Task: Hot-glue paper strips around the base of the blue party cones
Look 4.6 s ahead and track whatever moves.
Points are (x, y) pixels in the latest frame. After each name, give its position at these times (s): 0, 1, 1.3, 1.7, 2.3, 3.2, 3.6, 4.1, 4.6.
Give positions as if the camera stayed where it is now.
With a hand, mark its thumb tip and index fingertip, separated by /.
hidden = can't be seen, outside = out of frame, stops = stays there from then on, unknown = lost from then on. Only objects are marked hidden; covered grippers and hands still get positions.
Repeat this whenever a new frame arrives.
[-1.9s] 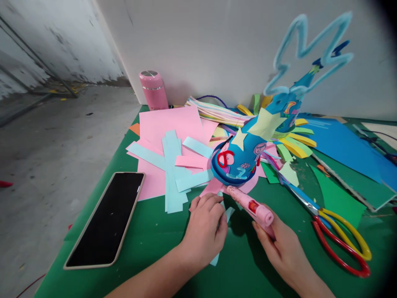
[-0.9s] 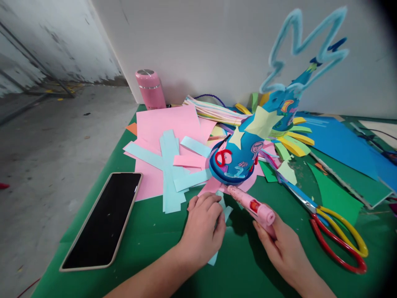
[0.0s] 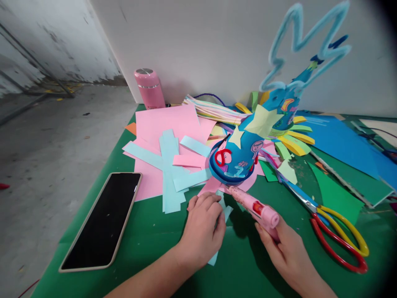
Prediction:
pink hot glue gun: (257, 208) (253, 206) (256, 207) (261, 207) (258, 207) (271, 207) (316, 196) (319, 190) (321, 186)
right hand: (262, 230)/(258, 215) (258, 226)/(253, 209) (259, 228)/(255, 210) (263, 229)/(260, 213) (262, 227)/(258, 212) (271, 231)/(268, 219) (307, 211)/(310, 203) unknown

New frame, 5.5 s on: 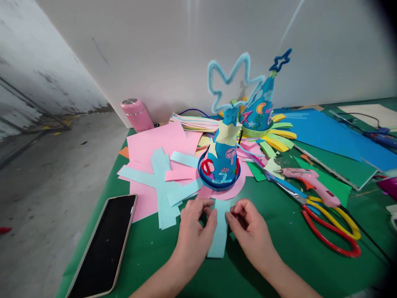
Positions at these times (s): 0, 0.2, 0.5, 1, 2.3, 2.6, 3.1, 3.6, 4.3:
folded light blue paper strip: (220, 229) (223, 224) (217, 218) stops
left hand: (212, 210)/(213, 208) (207, 203)/(213, 200) (208, 203)/(214, 204) (208, 205)/(216, 197) (210, 209)/(217, 198) stops
right hand: (229, 214)/(236, 217) (229, 209)/(234, 210) (224, 202)/(226, 200) (224, 201)/(227, 196) (222, 200)/(225, 192) stops

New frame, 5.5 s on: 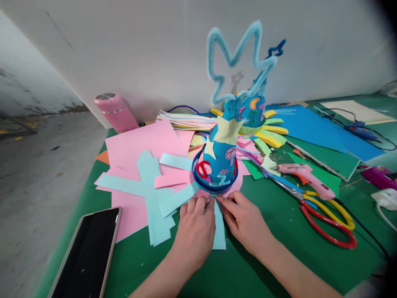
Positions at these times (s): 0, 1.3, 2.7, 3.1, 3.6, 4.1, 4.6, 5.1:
folded light blue paper strip: (219, 225) (220, 224) (221, 225) (223, 226) (228, 235) (224, 230) stops
left hand: (210, 215)/(214, 199) (210, 215)/(213, 199) (211, 213)/(212, 199) (210, 216)/(211, 210) (211, 228)/(213, 217) (215, 211)/(215, 202) (196, 207)/(205, 199) (222, 221)/(224, 212)
right hand: (225, 208)/(216, 199) (228, 210)/(218, 198) (226, 209)/(215, 198) (233, 205)/(223, 201) (238, 206)/(227, 203) (231, 208)/(220, 203) (242, 197)/(236, 191) (235, 168)/(251, 131)

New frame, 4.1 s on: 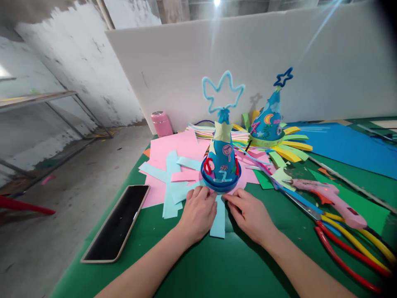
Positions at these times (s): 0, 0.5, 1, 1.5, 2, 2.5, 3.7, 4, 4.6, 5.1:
blue party cone with light blue star: (222, 152) (222, 152) (222, 152) (222, 151) (228, 162) (229, 170) (229, 168) (229, 168) (228, 170) (231, 170)
folded light blue paper strip: (219, 218) (219, 217) (219, 217) (216, 215) (202, 242) (194, 240) (199, 226) (205, 225) (191, 234) (190, 232)
left hand: (215, 202)/(218, 197) (200, 194)/(210, 191) (219, 209)/(223, 205) (203, 193)/(207, 191) (173, 177)/(179, 176) (203, 217)/(209, 216) (207, 228)/(214, 223) (207, 229)/(214, 222) (190, 206)/(194, 203) (178, 196)/(181, 196)
right hand: (230, 203)/(222, 198) (240, 194)/(236, 189) (232, 163)/(249, 135) (214, 157)/(229, 125) (217, 172)/(233, 130) (222, 185)/(249, 143) (252, 195)/(263, 169) (252, 192)/(263, 167) (219, 190)/(245, 148) (227, 191)/(253, 150)

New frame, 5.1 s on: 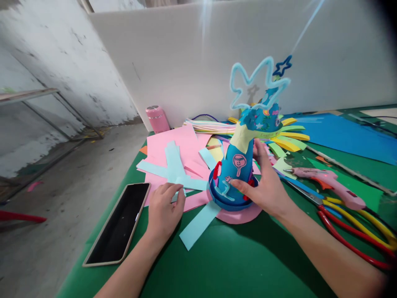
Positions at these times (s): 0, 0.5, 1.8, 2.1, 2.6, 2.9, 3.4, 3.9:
bunch of light blue and pink paper strips: (175, 168) (175, 168) (175, 173) (178, 171) (174, 180) (175, 182) (174, 181) (172, 177)
left hand: (182, 191)/(185, 191) (173, 185)/(173, 183) (158, 173)/(165, 167) (163, 169)/(179, 151) (163, 169)/(179, 165) (164, 170)/(176, 170) (165, 170)/(175, 170) (163, 164)/(166, 169)
right hand: (234, 182)/(259, 139) (255, 210)/(253, 190) (252, 204)/(248, 185) (250, 204)/(247, 184) stops

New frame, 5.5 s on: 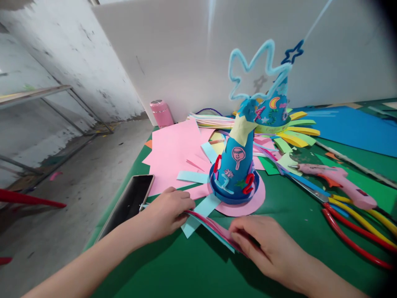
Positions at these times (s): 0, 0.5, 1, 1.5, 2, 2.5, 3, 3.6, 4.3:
bunch of light blue and pink paper strips: (202, 220) (205, 226) (157, 180) (170, 187) stops
long pink paper strip: (217, 227) (246, 201) (251, 184) (255, 169) (245, 191) (216, 189) (237, 241) (208, 190) (229, 220)
left hand: (184, 214)/(192, 216) (177, 208)/(184, 214) (168, 170)/(167, 172) (174, 178)/(171, 170) (228, 211)/(231, 220) (202, 179)/(204, 184) (218, 228)/(231, 219) (198, 186)/(197, 189) (225, 207)/(223, 227)
right hand: (237, 238)/(237, 246) (296, 211)/(295, 207) unknown

